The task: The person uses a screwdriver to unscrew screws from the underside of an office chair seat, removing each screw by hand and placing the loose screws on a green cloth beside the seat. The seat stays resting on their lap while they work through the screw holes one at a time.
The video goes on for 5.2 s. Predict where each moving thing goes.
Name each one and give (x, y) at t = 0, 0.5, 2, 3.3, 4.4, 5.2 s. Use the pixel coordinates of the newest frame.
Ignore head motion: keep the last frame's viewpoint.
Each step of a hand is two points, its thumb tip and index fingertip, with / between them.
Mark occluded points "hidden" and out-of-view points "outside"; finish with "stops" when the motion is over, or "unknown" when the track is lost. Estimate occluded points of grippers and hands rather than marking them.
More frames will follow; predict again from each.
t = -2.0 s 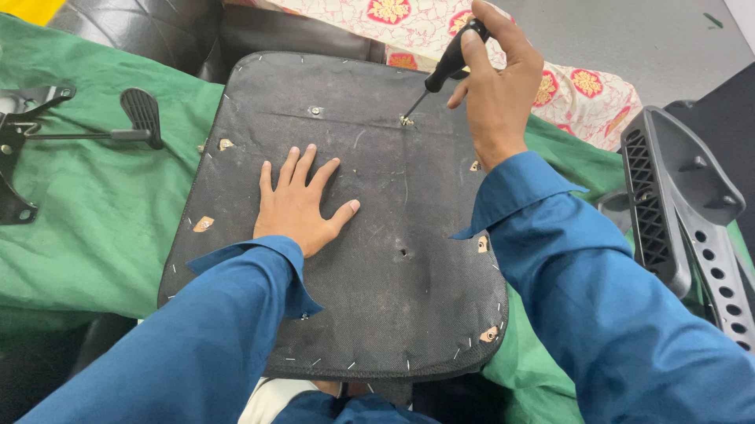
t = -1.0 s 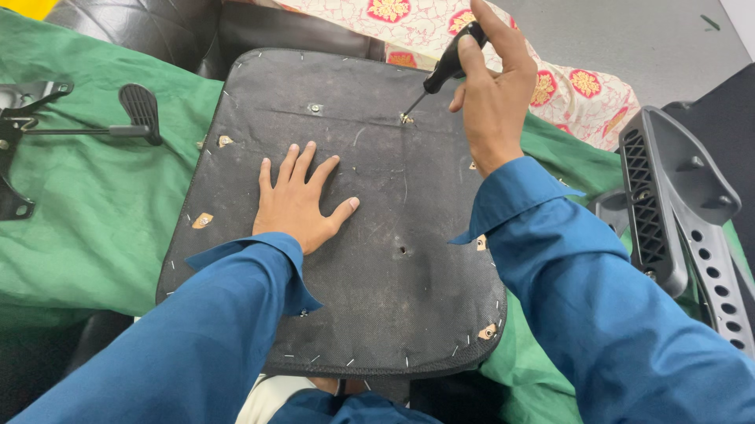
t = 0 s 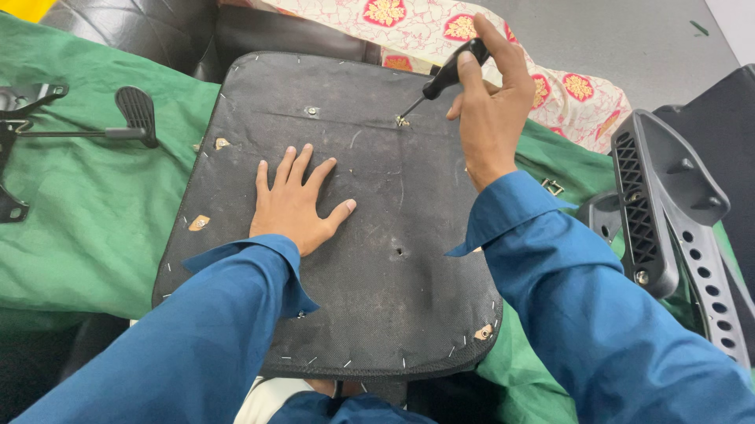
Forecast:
black-handled screwdriver: (444, 79) (427, 142) (399, 187) stops
small metal screw: (401, 121) (402, 120) (403, 124) (406, 120) (405, 122) (505, 167)
right hand: (464, 59)/(479, 19) (482, 135)/(483, 126) (404, 120)/(410, 115) (405, 117)/(402, 111) (407, 118)/(408, 113) (508, 164)/(511, 157)

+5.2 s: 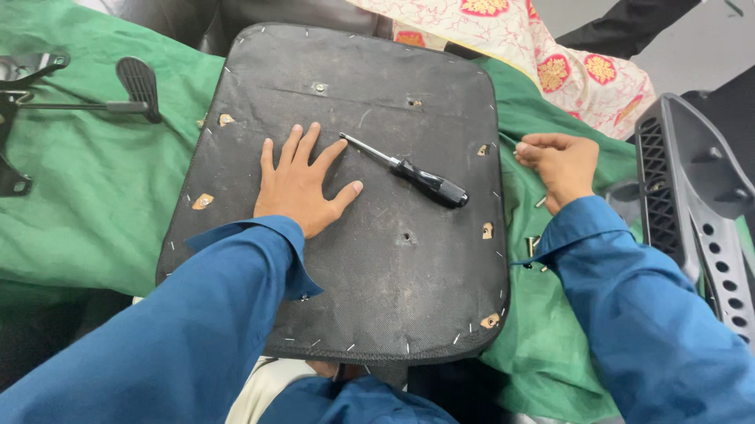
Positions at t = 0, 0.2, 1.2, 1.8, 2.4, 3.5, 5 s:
black-handled screwdriver: (405, 168) (405, 168) (385, 86) (342, 34) (329, 28) (320, 32) (330, 21)
left hand: (358, 188)/(341, 139) (357, 186)/(340, 139) (292, 193)/(262, 140) stops
right hand: (521, 147)/(525, 140) (525, 175)/(528, 168) (394, 68)/(422, 19) (341, 13)/outside outside outside outside

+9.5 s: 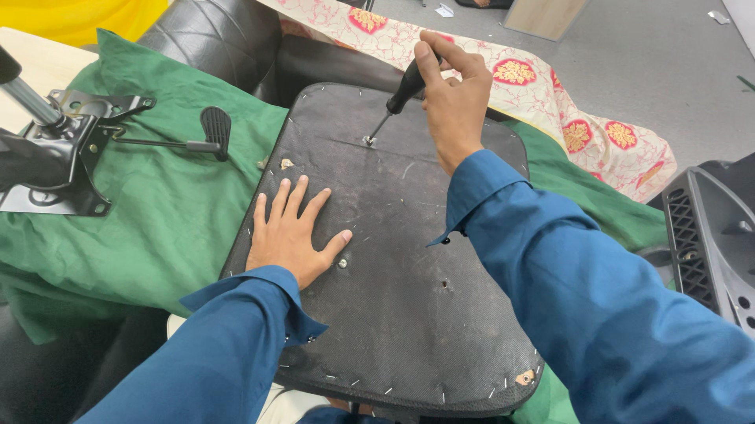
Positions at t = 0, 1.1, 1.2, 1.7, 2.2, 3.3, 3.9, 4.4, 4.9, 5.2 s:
right hand: (421, 48)/(423, 32) (426, 51)/(426, 32) (432, 57)/(427, 37) (432, 56)/(426, 29) (415, 49)/(414, 25) (425, 51)/(426, 26) (426, 51)/(426, 25) (425, 52)/(428, 27) (423, 50)/(426, 32) (438, 44)/(430, 37)

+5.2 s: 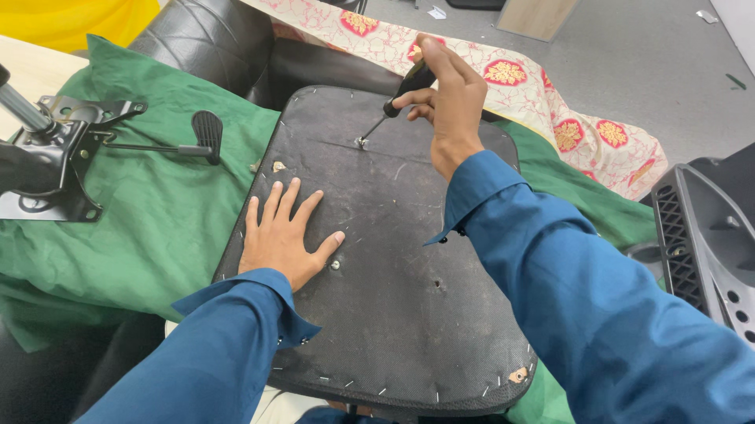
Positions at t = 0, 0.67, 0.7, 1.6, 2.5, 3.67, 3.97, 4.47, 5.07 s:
black-handled screwdriver: (399, 101) (398, 101) (398, 101) (398, 99) (384, 96) stops
right hand: (429, 49)/(422, 42) (420, 50)/(420, 41) (417, 51)/(420, 41) (424, 59)/(431, 39) (385, 53)/(384, 35) (385, 53)/(386, 33) (400, 55)/(393, 28) (389, 38)/(391, 44) (374, 55)/(387, 65)

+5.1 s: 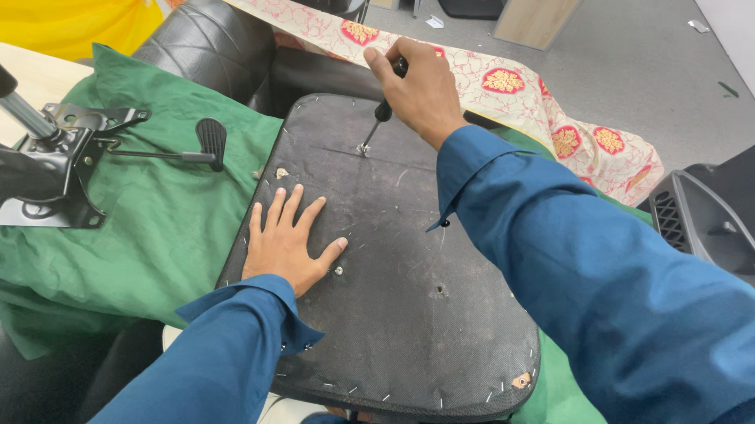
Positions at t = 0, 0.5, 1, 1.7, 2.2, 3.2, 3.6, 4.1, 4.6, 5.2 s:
right hand: (377, 61)/(389, 70) (375, 62)/(385, 66) (376, 65)/(387, 69) (384, 67)/(389, 49) (382, 69)/(385, 49) (388, 67)/(393, 55) (385, 66)/(390, 55) (382, 65)/(389, 65) (379, 66)/(389, 58) (381, 60)/(387, 53)

